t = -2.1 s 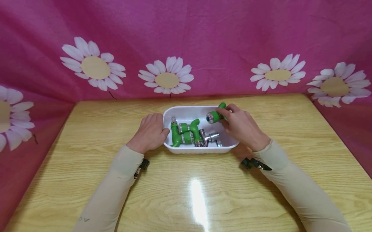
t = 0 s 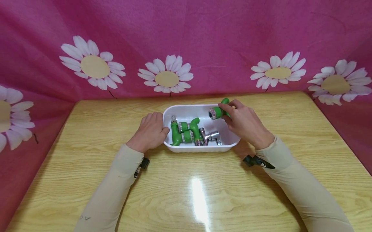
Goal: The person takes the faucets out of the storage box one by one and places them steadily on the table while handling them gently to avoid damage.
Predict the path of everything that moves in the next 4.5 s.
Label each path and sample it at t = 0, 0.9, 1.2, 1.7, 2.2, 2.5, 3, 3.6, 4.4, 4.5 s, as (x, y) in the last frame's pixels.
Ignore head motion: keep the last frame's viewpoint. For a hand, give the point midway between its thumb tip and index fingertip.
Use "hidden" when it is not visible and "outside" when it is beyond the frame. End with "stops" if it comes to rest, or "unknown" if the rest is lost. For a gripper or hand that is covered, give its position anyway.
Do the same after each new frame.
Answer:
green plastic faucet: (222, 111) (223, 110) (224, 109) (225, 108) (226, 108) (227, 107) (230, 106) (233, 105) (236, 104) (236, 104)
right hand: (221, 113) (223, 110) (224, 109) (224, 109) (225, 109) (226, 108) (229, 106) (232, 106) (235, 106) (235, 106)

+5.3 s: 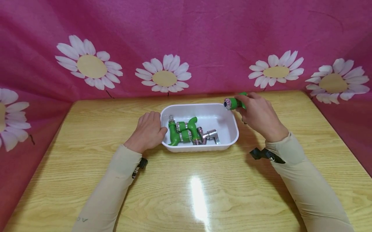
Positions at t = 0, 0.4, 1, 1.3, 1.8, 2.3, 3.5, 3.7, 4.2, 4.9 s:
green plastic faucet: (237, 103) (238, 103) (238, 104) (238, 105) (237, 106) (239, 106) (243, 106) (244, 106) (243, 107) (241, 111)
right hand: (236, 105) (237, 105) (237, 107) (237, 107) (235, 108) (237, 108) (241, 108) (241, 108) (241, 108) (240, 113)

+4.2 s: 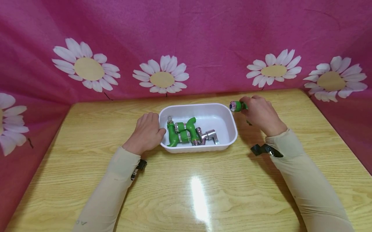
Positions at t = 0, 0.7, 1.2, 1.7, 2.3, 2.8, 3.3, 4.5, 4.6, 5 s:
green plastic faucet: (242, 106) (239, 110) (238, 113) (237, 114) stops
right hand: (240, 108) (239, 113) (237, 114) stops

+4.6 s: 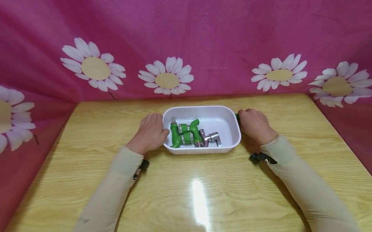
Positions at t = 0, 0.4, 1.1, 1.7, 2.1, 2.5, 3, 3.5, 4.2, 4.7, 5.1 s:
right hand: (241, 119) (242, 120) (241, 120) (241, 119) (240, 121) (240, 121) (242, 122) (242, 116) (239, 114) (232, 118) (229, 120)

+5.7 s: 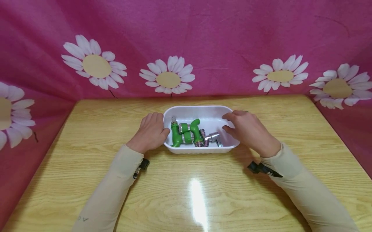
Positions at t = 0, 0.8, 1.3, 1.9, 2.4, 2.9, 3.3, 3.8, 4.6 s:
right hand: (224, 124) (215, 131) (213, 135) stops

